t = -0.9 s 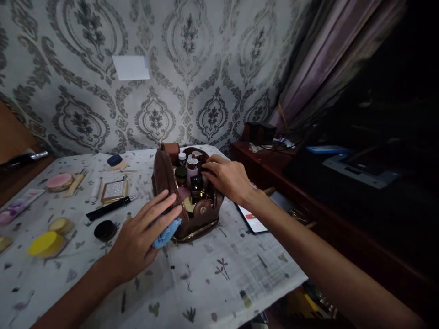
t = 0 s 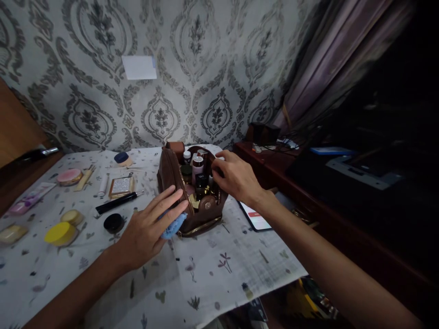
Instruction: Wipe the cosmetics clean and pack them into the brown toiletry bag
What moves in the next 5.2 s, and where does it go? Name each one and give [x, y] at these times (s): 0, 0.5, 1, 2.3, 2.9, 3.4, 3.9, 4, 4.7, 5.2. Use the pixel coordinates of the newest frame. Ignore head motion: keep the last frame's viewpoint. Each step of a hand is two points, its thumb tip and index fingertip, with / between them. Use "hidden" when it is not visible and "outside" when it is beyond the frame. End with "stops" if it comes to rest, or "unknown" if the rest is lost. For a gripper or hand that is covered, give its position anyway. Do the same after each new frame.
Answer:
blue cleaning cloth: [174, 227] [174, 227] [172, 228] [111, 203] [101, 205] [95, 195] [122, 206] [115, 200] [109, 202] [106, 203]
black cosmetic tube with silver cap: [117, 202] [117, 202] [117, 202] [117, 202] [121, 200] [116, 208] [117, 215] [117, 211] [117, 212] [118, 207]
left hand: [167, 220]/[188, 203] [167, 222]/[188, 203] [164, 221]/[188, 203] [106, 209]/[116, 199] [103, 211]/[112, 202] [105, 202]/[103, 183] [124, 209]/[120, 205] [114, 203]/[113, 202] [111, 204]/[116, 200] [103, 197]/[105, 203]
right hand: [213, 170]/[209, 169] [198, 180]/[197, 176] [201, 179]/[203, 176] [129, 218]/[119, 211] [133, 199]/[140, 192] [131, 204]/[137, 204] [122, 213]/[131, 213] [123, 211]/[132, 211] [124, 213]/[132, 210] [124, 211]/[131, 207]

